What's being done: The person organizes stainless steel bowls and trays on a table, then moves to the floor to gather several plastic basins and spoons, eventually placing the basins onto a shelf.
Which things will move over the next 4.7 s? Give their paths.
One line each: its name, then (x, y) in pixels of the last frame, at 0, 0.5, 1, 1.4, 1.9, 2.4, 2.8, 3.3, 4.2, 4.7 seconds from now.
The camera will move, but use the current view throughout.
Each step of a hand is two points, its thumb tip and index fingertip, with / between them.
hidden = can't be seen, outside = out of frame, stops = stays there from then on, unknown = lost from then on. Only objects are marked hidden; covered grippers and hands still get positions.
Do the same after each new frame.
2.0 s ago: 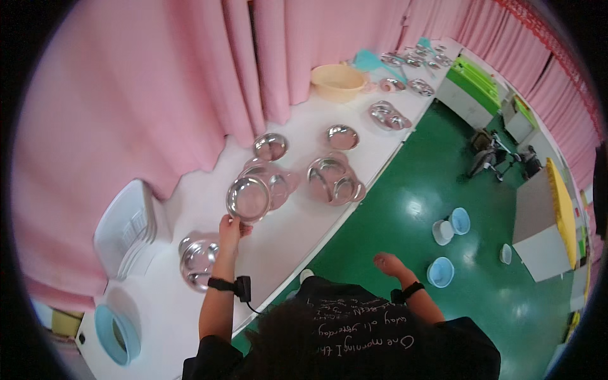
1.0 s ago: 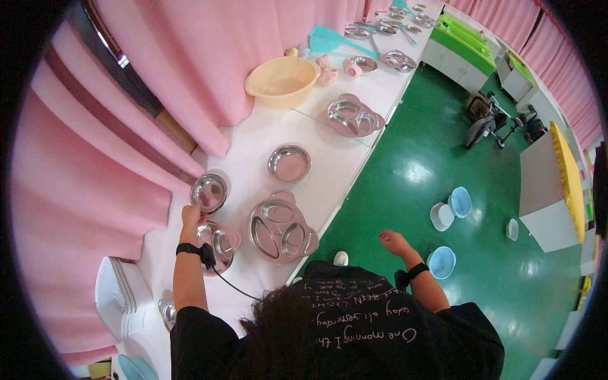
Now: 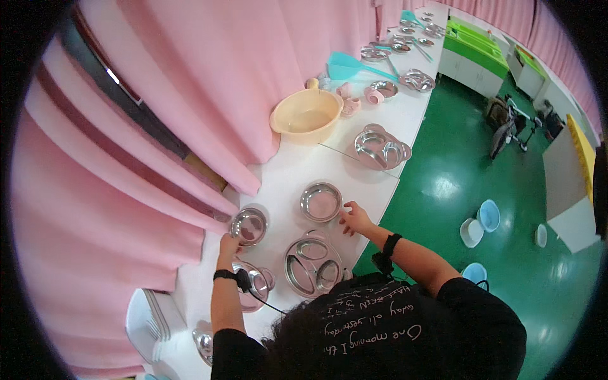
round steel bowl: (248, 226) (279, 225) (358, 230) (364, 212) (369, 210) (377, 207) (414, 176) (446, 130) (384, 92) (382, 94)
round steel bowl: (321, 202) (326, 204) (373, 203) (381, 193) hidden hidden hidden hidden hidden hidden
left hand: (240, 238)/(238, 239) (263, 233)/(259, 233) (342, 238)/(335, 232) (351, 219)/(344, 217) (353, 215)/(343, 204) (363, 211)/(356, 200) (400, 186)/(395, 177) (438, 133)/(431, 124) (380, 98)/(371, 92) (380, 99)/(369, 93)
right hand: (342, 214)/(344, 207) (340, 209)/(342, 203) (381, 207)/(377, 204) (385, 201)/(380, 202) (388, 204)/(385, 204) (394, 201)/(395, 203) (428, 169)/(424, 166) (457, 129)/(454, 127) (394, 90)/(392, 88) (391, 92)/(389, 89)

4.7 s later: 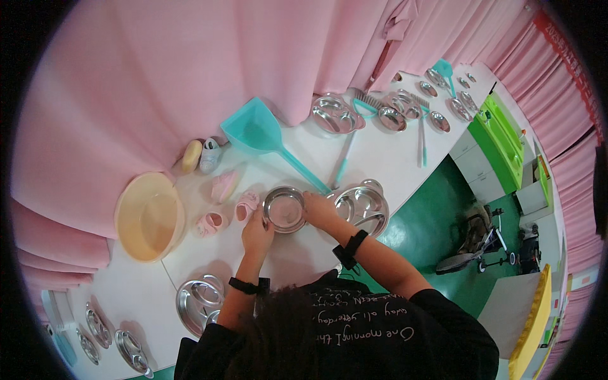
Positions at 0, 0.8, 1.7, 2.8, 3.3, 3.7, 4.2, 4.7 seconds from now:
round steel bowl: (285, 209) (326, 229) (440, 210) (385, 123) (387, 135) (405, 143) (441, 130) (431, 128)
left hand: (269, 222)/(260, 204) (307, 242)/(300, 220) (435, 215)/(433, 197) (376, 127)/(369, 119) (376, 142)/(370, 135) (396, 153)/(389, 147) (435, 132)/(430, 130) (423, 128)/(418, 122)
right hand: (304, 208)/(308, 198) (346, 236)/(351, 216) (451, 219)/(452, 207) (397, 127)/(397, 119) (402, 136)/(400, 125) (419, 145)/(414, 132) (450, 126)/(448, 120) (439, 125)/(437, 121)

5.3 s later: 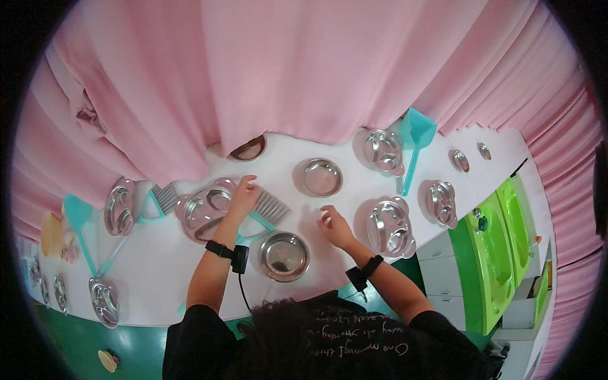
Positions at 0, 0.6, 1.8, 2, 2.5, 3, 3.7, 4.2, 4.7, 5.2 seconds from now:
round steel bowl: (248, 147) (250, 148) (255, 217) (271, 246) (278, 257) (283, 256) stops
round steel bowl: (321, 177) (321, 177) (288, 254) (295, 261) hidden hidden hidden hidden hidden hidden
left hand: (258, 191)/(255, 178) (253, 169)/(245, 160) (234, 224)/(224, 206) (242, 247)/(237, 230) (249, 257)/(248, 241) (258, 248)/(254, 237) (433, 234)/(439, 230) (449, 220)/(454, 217) (448, 218)/(451, 213) (459, 208)/(459, 201)
right hand: (318, 224)/(322, 211) (331, 197)/(331, 195) (309, 258)/(313, 258) (308, 256)/(311, 255) (329, 249)/(326, 245) (394, 243)/(391, 240) (463, 232)/(460, 231) (483, 191)/(482, 190) (482, 161)/(483, 161) (478, 159)/(478, 159)

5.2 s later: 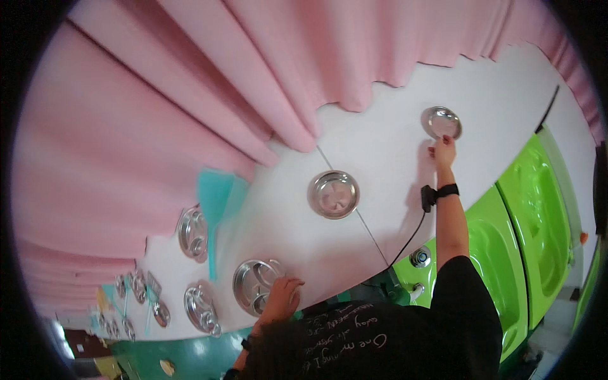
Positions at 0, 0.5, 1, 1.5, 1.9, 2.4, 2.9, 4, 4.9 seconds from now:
round steel bowl: (334, 194) (334, 194) (321, 193) (297, 243) (247, 322) (221, 360) hidden hidden hidden
round steel bowl: (443, 123) (382, 148) (343, 191) (318, 229) (265, 294) (227, 346) (207, 362) (161, 312) (178, 297)
left hand: (298, 293)/(302, 283) (316, 251)/(314, 242) (325, 208)/(322, 205) (304, 245)/(301, 241) (257, 309)/(254, 303) (233, 350)/(231, 347) (213, 366)/(214, 362) (168, 323)/(167, 319) (165, 337)/(167, 333)
right hand: (440, 138)/(444, 135) (398, 164)/(396, 165) (360, 199)/(363, 198) (342, 228)/(348, 228) (285, 285)/(278, 267) (243, 340)/(228, 322) (206, 349)/(199, 340) (167, 301)/(163, 296) (178, 293)/(180, 290)

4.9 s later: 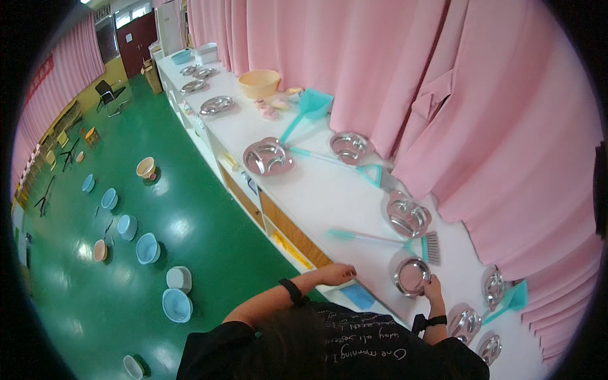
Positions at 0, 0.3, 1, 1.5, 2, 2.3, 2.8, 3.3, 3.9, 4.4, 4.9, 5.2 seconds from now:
round steel bowl: (412, 276) (377, 260) (242, 210) (209, 183) (187, 162) (169, 153) (161, 136) (167, 114) (171, 105) (168, 102) stops
left hand: (350, 275)/(352, 271) (309, 255)/(312, 252) (233, 214)/(235, 212) (198, 195)/(203, 191) (180, 166)/(185, 165) (165, 160)/(168, 160) (158, 143)/(159, 146) (162, 121)/(163, 124) (168, 111)/(167, 115) (163, 106)/(164, 109) stops
right hand: (424, 279)/(426, 280) (392, 258)/(394, 255) (254, 203)/(257, 199) (220, 176)/(223, 179) (198, 158)/(201, 158) (176, 148)/(181, 148) (167, 132)/(170, 132) (175, 113)/(175, 112) (178, 104)/(179, 102) (176, 103)/(178, 102) stops

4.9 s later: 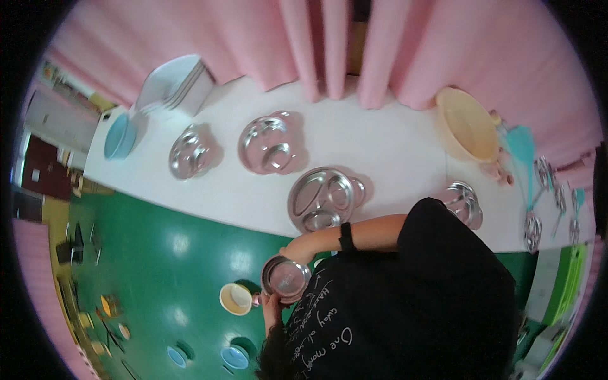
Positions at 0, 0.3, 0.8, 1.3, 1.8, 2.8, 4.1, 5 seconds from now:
round steel bowl: (286, 278) (281, 278) (236, 296) (199, 283) (167, 235) (175, 138) (162, 130) (162, 130)
bear-shaped steel divided tray: (190, 154) (190, 154) (190, 154) (190, 154) (190, 154) (190, 154) (211, 155) (280, 148)
left hand: (277, 292)/(272, 285) (271, 290)/(267, 280) (234, 308)/(229, 298) (198, 294)/(193, 283) (162, 242)/(163, 237) (163, 140)/(167, 136) (164, 157)/(167, 154) (188, 177)/(192, 165)
right hand: (297, 264)/(286, 255) (293, 262)/(285, 252) (239, 286)/(238, 274) (195, 269)/(200, 262) (166, 220)/(172, 218) (179, 174)/(183, 171) (214, 175)/(239, 162) (277, 173)/(306, 173)

